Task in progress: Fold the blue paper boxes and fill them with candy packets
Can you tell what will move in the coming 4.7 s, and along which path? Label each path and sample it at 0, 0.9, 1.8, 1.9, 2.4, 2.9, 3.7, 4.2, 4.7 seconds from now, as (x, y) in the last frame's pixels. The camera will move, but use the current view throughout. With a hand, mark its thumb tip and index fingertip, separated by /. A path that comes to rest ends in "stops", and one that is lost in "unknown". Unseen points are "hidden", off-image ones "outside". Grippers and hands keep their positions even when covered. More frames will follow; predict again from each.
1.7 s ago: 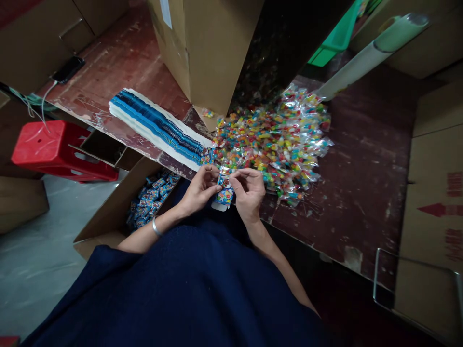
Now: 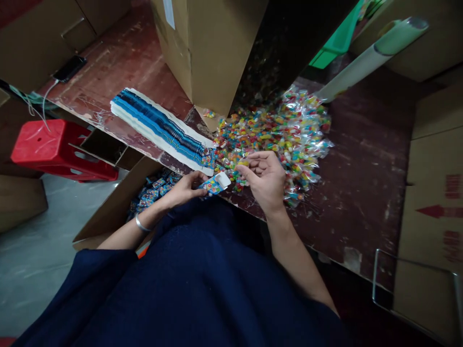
small blue printed paper box: (215, 184) (229, 184) (224, 190) (219, 193) hidden hidden hidden hidden hidden
small blue printed paper box: (209, 158) (209, 158) (209, 158) (209, 158) (208, 158) (210, 167) (227, 182) (230, 191) (225, 191)
left hand: (210, 192)/(208, 183) (232, 191)/(227, 172) (227, 194)/(226, 174) (220, 194)/(219, 180) (182, 184)/(182, 174) (209, 165)/(215, 164) (229, 181)/(221, 175) (233, 192)/(228, 179) (226, 192)/(221, 175)
right hand: (236, 165)/(247, 158) (233, 177)/(235, 170) (229, 172)/(230, 180) (226, 176)/(225, 184) (207, 173)/(205, 169) (215, 191)/(211, 184) (233, 179)/(234, 183) (237, 179)/(235, 183) (226, 181)/(231, 180)

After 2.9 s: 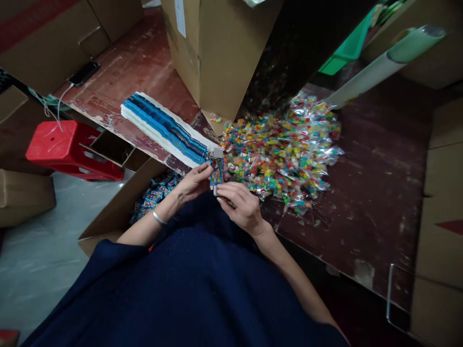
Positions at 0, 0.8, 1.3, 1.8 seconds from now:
small blue printed paper box: (216, 171) (233, 187) (236, 196) (231, 196)
left hand: (215, 169)/(221, 168) (235, 186)/(227, 179) (239, 197)/(234, 184) (232, 197)/(227, 180)
right hand: (221, 195)/(217, 188) (239, 184)/(240, 187) (243, 184)/(241, 187) (233, 185)/(237, 185)

